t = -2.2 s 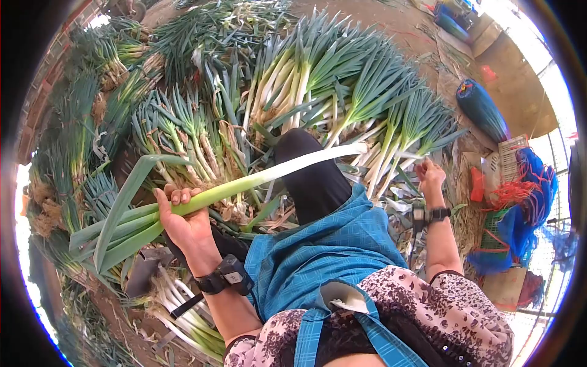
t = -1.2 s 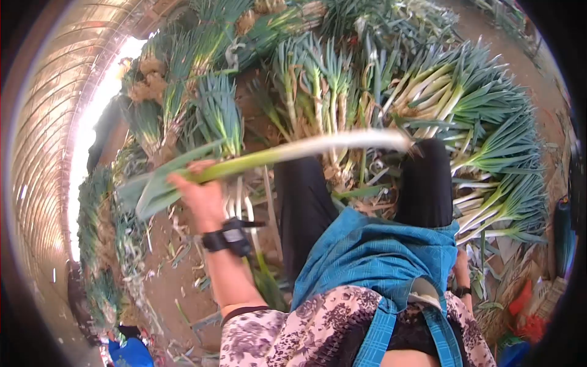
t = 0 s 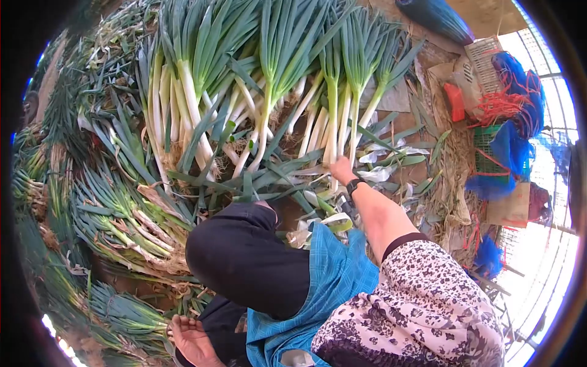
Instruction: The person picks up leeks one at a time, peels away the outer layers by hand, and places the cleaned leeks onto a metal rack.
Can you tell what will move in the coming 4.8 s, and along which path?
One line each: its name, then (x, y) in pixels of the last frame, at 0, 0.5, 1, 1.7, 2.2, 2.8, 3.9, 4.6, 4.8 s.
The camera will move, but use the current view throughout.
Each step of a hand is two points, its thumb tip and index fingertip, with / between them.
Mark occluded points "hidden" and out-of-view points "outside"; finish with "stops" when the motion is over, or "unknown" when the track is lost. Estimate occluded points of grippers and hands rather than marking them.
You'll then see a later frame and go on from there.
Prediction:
peeled leek with curved stalk: (267, 103) (267, 103) (267, 103) (267, 103) (251, 87) (402, 175) outside hidden hidden
left hand: (172, 325)/(176, 318) (186, 312)/(192, 309) (197, 301)/(205, 299) (202, 287)/(209, 285) (197, 290)/(204, 288) (159, 291)/(169, 282) outside unknown
right hand: (328, 162)/(333, 161) (338, 148)/(338, 152) (274, 135)/(277, 134) (298, 116)/(307, 112) (244, 87)/(246, 91) (392, 210)/(394, 212) (343, 204)/(347, 198) unknown

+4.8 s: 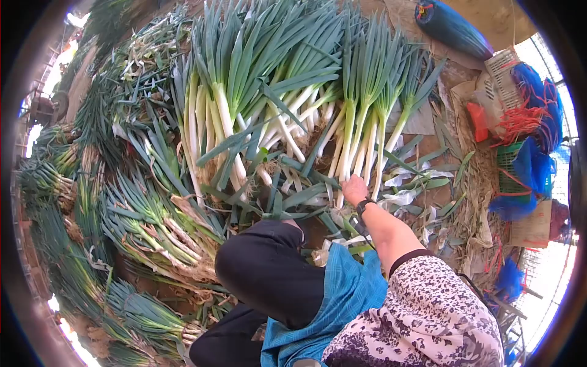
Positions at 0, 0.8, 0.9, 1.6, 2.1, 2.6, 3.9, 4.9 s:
peeled leek with straight stalk: hidden hidden hidden hidden hidden hidden (391, 130) (166, 329)
left hand: outside/(186, 362) (182, 333)/(185, 323) (161, 329)/(162, 320) unknown
right hand: (344, 182)/(351, 182) (355, 194)/(361, 194) (364, 208)/(367, 207) (378, 238)/(382, 236) (378, 232)/(381, 231) (362, 225)/(364, 224) (394, 232)/(400, 228) (383, 194)/(389, 187)

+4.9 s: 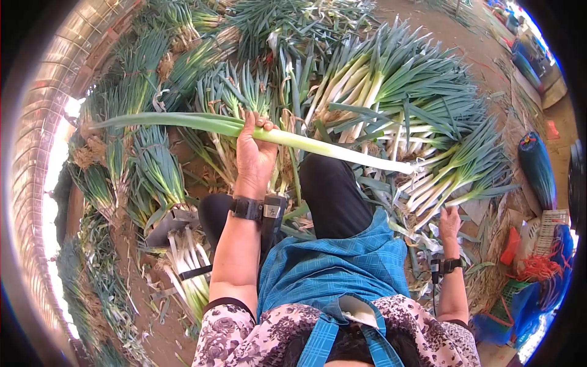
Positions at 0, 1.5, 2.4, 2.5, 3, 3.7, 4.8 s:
peeled leek with straight stalk: (271, 136) (142, 273) hidden hidden hidden hidden hidden
left hand: (248, 112)/(256, 116) (125, 297)/(128, 281) (213, 181)/(221, 182) (246, 178)/(251, 180) (276, 182)/(277, 186) (279, 192)/(279, 195) (252, 207)/(248, 199)
right hand: (440, 206)/(444, 207) (366, 138)/(363, 125) (360, 145)/(365, 133) (359, 130)/(367, 111) (369, 215)/(367, 203) (359, 241)/(360, 231) (248, 128)/(253, 127)

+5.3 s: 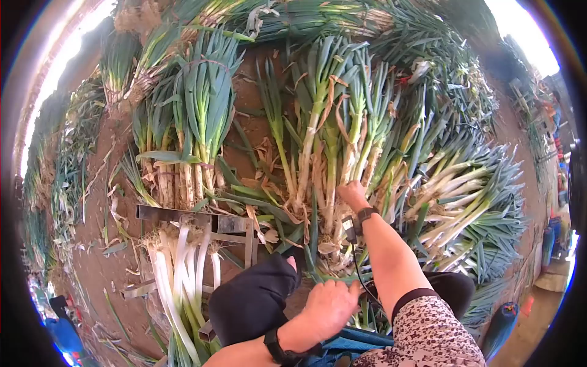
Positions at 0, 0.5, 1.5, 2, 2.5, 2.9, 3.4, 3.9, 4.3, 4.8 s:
thick leek with dry outer skin: (349, 156) (359, 258) (399, 268) (437, 272) (454, 263) (457, 261) (449, 266) (442, 276) (442, 266) (441, 256)
left hand: (353, 307)/(353, 283) (350, 225)/(353, 230) (382, 258)/(388, 262) (381, 319)/(389, 320) (455, 261)/(454, 261) (449, 275)/(453, 268) (436, 292)/(430, 287) (435, 281)/(440, 280) (400, 311)/(399, 313) (436, 281)/(433, 278)
right hand: (338, 193)/(343, 198) (346, 360)/(355, 353) (375, 303)/(367, 301) (448, 233)/(437, 234) (473, 244)/(467, 238) (475, 258)/(472, 251) (460, 263)/(459, 256) (471, 259)/(461, 248) (476, 267)/(464, 249) (454, 246)/(456, 229)

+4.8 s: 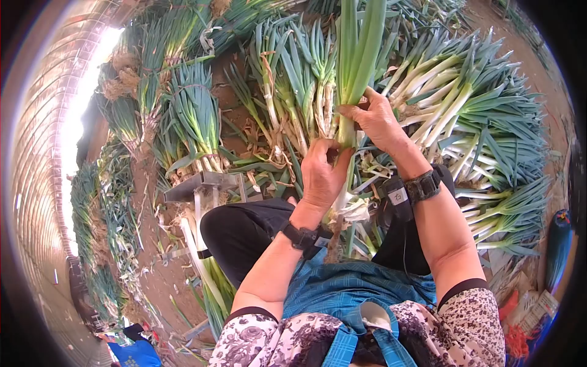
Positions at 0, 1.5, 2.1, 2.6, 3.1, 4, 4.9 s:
thick leek with dry outer skin: (347, 127) (381, 122) (364, 127) (351, 134) (341, 150) (348, 134) (356, 122)
left hand: (348, 151)/(338, 147) (360, 174)/(360, 171) (364, 152)/(353, 139) (346, 122)/(351, 115) (334, 136)/(340, 129) (346, 148)/(341, 147) (335, 167)/(320, 155)
right hand: (341, 108)/(342, 94) (391, 80)/(382, 82) (374, 93)/(359, 95) (355, 95)/(344, 97) (344, 102)/(327, 108) (351, 116)/(343, 102) (348, 99)/(353, 89)

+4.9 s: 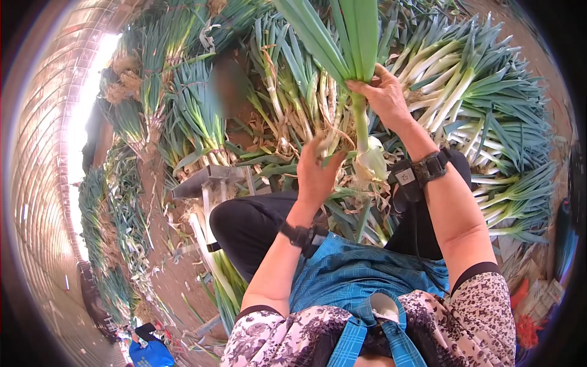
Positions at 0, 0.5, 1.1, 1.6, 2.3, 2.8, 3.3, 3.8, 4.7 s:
thick leek with dry outer skin: (360, 106) (368, 108) (374, 105) (388, 101) (398, 113) (402, 115) (393, 117) (412, 115) (429, 123)
left hand: (341, 152)/(326, 140) (354, 124)/(351, 121) (364, 166)/(361, 163) (370, 149)/(367, 140) (377, 166)/(380, 177) (356, 216)/(361, 221) (375, 179)/(376, 174) (354, 183)/(357, 188) (313, 257)/(320, 269)
right hand: (350, 82)/(354, 73) (357, 83)/(362, 75) (365, 79)/(371, 74) (394, 60)/(388, 62) (415, 58)/(391, 66) (408, 62)/(401, 71) (394, 61)/(387, 68) (422, 54)/(411, 62) (461, 72)/(456, 77)

